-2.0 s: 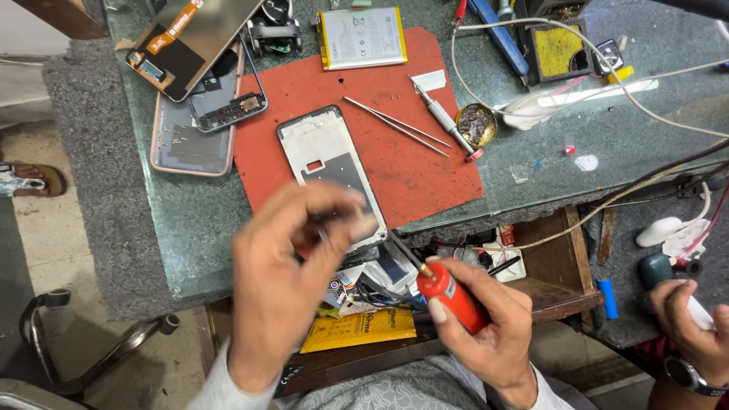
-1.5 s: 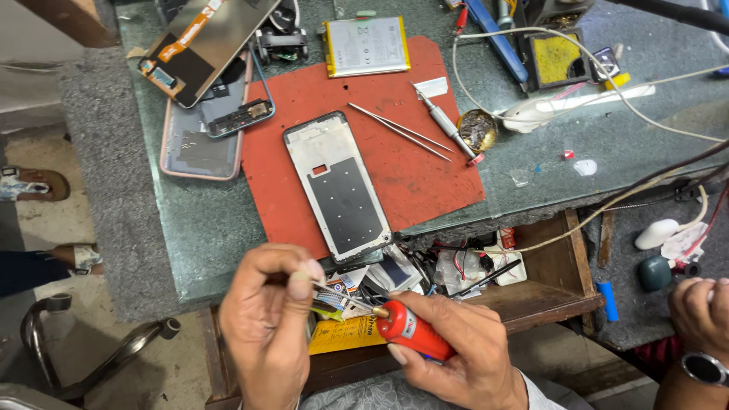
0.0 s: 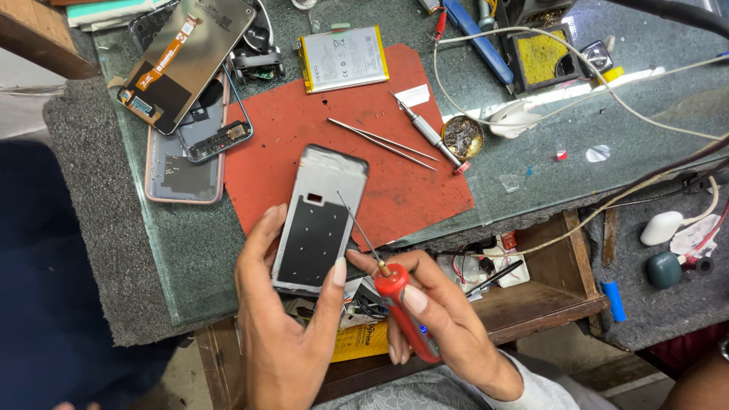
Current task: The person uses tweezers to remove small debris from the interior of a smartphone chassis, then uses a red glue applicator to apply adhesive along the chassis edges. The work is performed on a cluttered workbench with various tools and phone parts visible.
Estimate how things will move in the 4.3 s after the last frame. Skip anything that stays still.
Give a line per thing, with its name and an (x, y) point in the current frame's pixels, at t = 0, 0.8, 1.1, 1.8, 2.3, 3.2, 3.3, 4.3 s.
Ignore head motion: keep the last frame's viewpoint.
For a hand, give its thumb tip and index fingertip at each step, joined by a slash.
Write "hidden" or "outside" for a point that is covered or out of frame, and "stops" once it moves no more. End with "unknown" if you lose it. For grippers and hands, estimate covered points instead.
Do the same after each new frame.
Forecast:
silver and black smartphone chassis: (320, 220) (316, 241) (312, 251) (322, 250) (323, 180) (290, 149) (290, 151) (284, 158)
red needle-tipped glue tool: (400, 298) (409, 301) (408, 300) (413, 258) (418, 254) (421, 313) (418, 314) (413, 312)
left hand: (336, 267)/(268, 210) (352, 303)/(305, 271) (330, 298)/(305, 257) (304, 235)/(272, 179) (285, 164)/(304, 107) (163, 126)/(325, 126) (169, 131)/(333, 125) (148, 134)/(320, 137)
right hand: (412, 285)/(385, 280) (430, 262)/(381, 275) (430, 259)/(372, 263) (414, 265)/(399, 238) (427, 261)/(408, 235) (408, 316)/(416, 277) (405, 316)/(413, 277) (398, 315)/(409, 278)

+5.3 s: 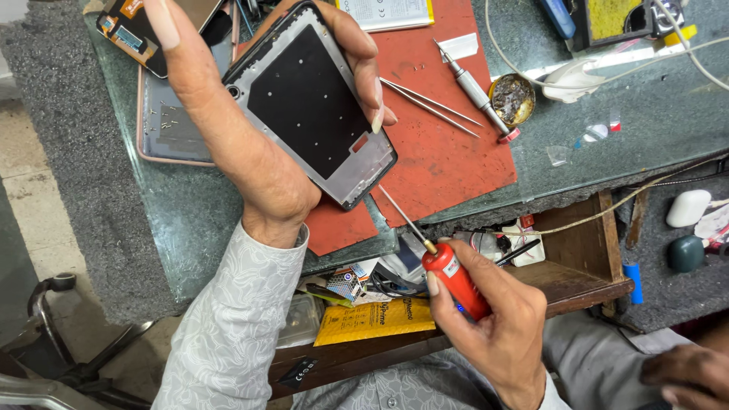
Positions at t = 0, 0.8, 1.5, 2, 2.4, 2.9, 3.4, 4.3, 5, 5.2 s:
silver and black smartphone chassis: (310, 107) (309, 106) (290, 101) (279, 99) (274, 103) (272, 107) (276, 108) (268, 115) stops
red needle-tipped glue tool: (453, 277) (459, 272) (448, 287) (436, 287) (423, 284) (412, 279) (403, 275) (375, 262) (370, 263) (366, 261)
left hand: (134, 57)/(336, 79) (140, 55)/(337, 77) (99, 44)/(293, 70) (97, 68)/(251, 63) (79, 57)/(238, 39) (72, 49)/(235, 60) (102, 42)/(254, 67) (76, 35)/(242, 74) (79, 42)/(252, 77) (76, 44)/(249, 77)
right hand: (434, 279)/(454, 239) (439, 275)/(457, 234) (430, 294)/(440, 250) (416, 292)/(430, 248) (405, 288)/(417, 243) (390, 285)/(402, 236) (381, 281)/(397, 227) (354, 268)/(369, 216) (350, 269)/(363, 215) (346, 269)/(357, 218)

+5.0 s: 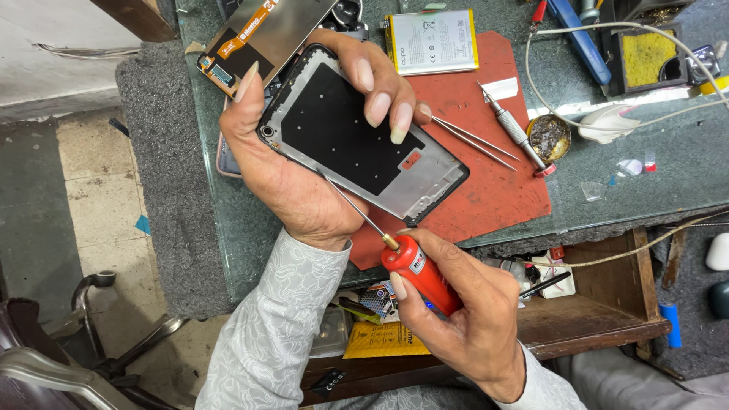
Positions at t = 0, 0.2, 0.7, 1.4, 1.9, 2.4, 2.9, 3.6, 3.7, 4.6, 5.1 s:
silver and black smartphone chassis: (360, 137) (360, 134) (362, 134) (364, 129) (403, 120) (494, 122) (398, 56) (401, 66) (398, 67) (417, 72) (418, 71)
red needle-tipped glue tool: (417, 271) (413, 269) (402, 270) (388, 272) (470, 237) (576, 144) (493, 243) stops
left hand: (238, 78)/(353, 108) (237, 79)/(351, 108) (243, 87)/(349, 105) (196, 89)/(351, 113) (302, 82)/(357, 63) (412, 77)/(516, 108) (322, 50)/(426, 25) (330, 62)/(429, 44) (330, 62)/(431, 39) (355, 72)/(440, 42) (348, 74)/(442, 51)
right hand: (398, 275)/(413, 228) (394, 275)/(408, 229) (381, 274)/(395, 228) (368, 280)/(384, 233) (494, 228)/(466, 193) (586, 145)/(564, 117) (472, 242)/(499, 200) (464, 242)/(491, 197) stops

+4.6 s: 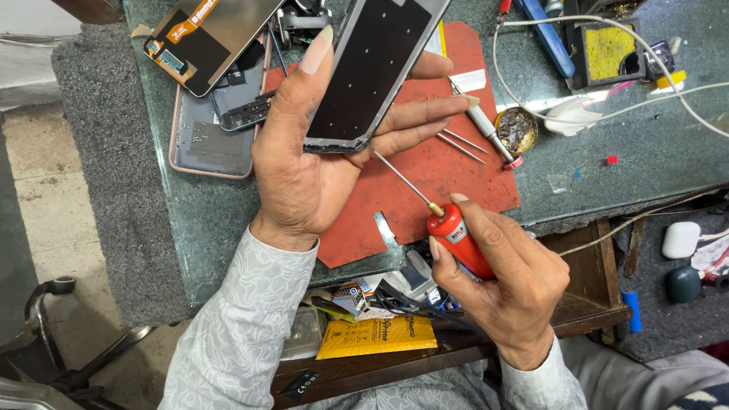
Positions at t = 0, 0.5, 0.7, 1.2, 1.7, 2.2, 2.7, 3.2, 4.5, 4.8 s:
silver and black smartphone chassis: (372, 59) (373, 59) (370, 58) (356, 51) (313, 71) (288, 77) (261, 79) (262, 85) (286, 90) (288, 85)
red needle-tipped glue tool: (459, 238) (459, 237) (456, 239) (440, 248) (444, 266) (426, 276) (405, 282) (376, 278) (347, 262) (343, 254)
left hand: (301, 58)/(398, 27) (295, 61)/(400, 37) (284, 54)/(403, 34) (256, 40)/(401, 16) (189, 50)/(345, 36) (160, 66)/(322, 41) (133, 71)/(277, 23) (99, 70)/(301, 51) (131, 100)/(343, 43) (137, 105)/(339, 47)
right hand: (434, 240)/(462, 193) (436, 240)/(461, 195) (434, 243)/(458, 198) (418, 250)/(443, 209) (421, 266)/(444, 220) (405, 278)/(423, 236) (386, 285)/(402, 240) (360, 285)/(376, 248) (323, 268)/(346, 231) (321, 264)/(338, 219)

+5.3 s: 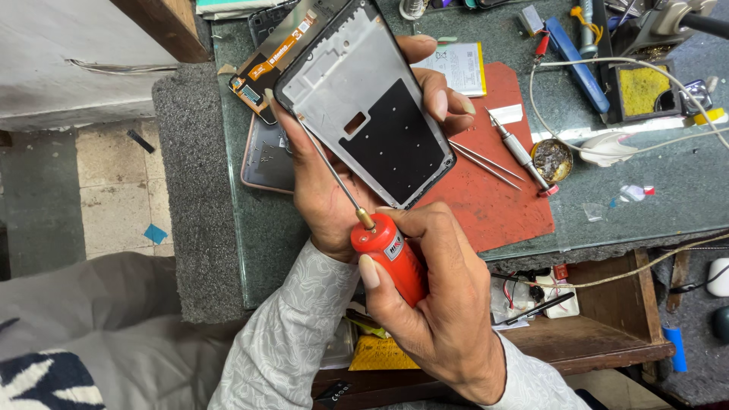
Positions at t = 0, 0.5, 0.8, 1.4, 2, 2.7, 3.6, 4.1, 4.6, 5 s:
silver and black smartphone chassis: (368, 112) (378, 108) (404, 114) (413, 223) (404, 226) stops
red needle-tipped glue tool: (387, 253) (386, 257) (460, 254) (512, 302) (467, 349) (449, 364) (515, 269) stops
left hand: (265, 127)/(412, 82) (289, 132)/(419, 59) (308, 81)/(440, 63) (435, 215)/(419, 161) (375, 293)/(379, 283) (158, 322)/(151, 333) (469, 237)/(469, 177) (456, 238)/(464, 182) stops
right hand: (366, 260)/(384, 222) (367, 262)/(388, 229) (455, 260)/(460, 225) (500, 301)/(507, 271) (440, 359)/(457, 313) (426, 376)/(437, 329) (494, 266)/(519, 232) stops

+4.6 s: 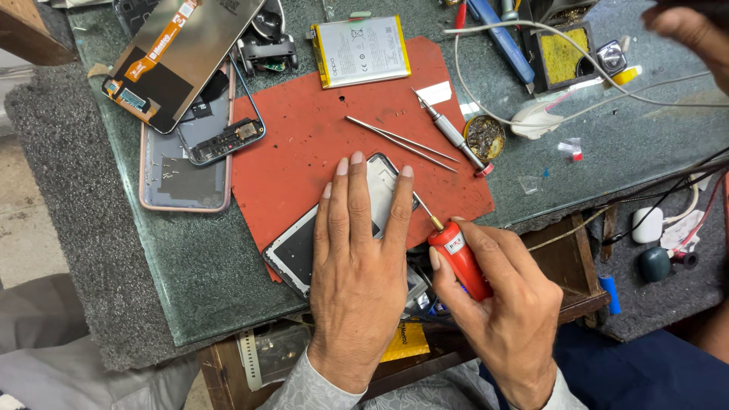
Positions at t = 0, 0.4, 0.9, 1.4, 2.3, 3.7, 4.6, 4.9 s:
red needle-tipped glue tool: (458, 257) (459, 257) (459, 259) (459, 262) (471, 275) (465, 313) (462, 272) (482, 250)
left hand: (400, 230)/(402, 171) (399, 230)/(402, 171) (399, 231)/(401, 172) (395, 229)/(402, 168) (395, 230)/(425, 176) (377, 262)/(366, 241) (52, 374)/(86, 384) (167, 299)/(135, 295)
right hand: (437, 256)/(459, 220) (438, 257)/(461, 222) (438, 259)/(461, 224) (439, 263)/(463, 226) (452, 270)/(473, 241) (444, 317)/(464, 273) (441, 274)/(461, 234) (455, 246)/(477, 210)

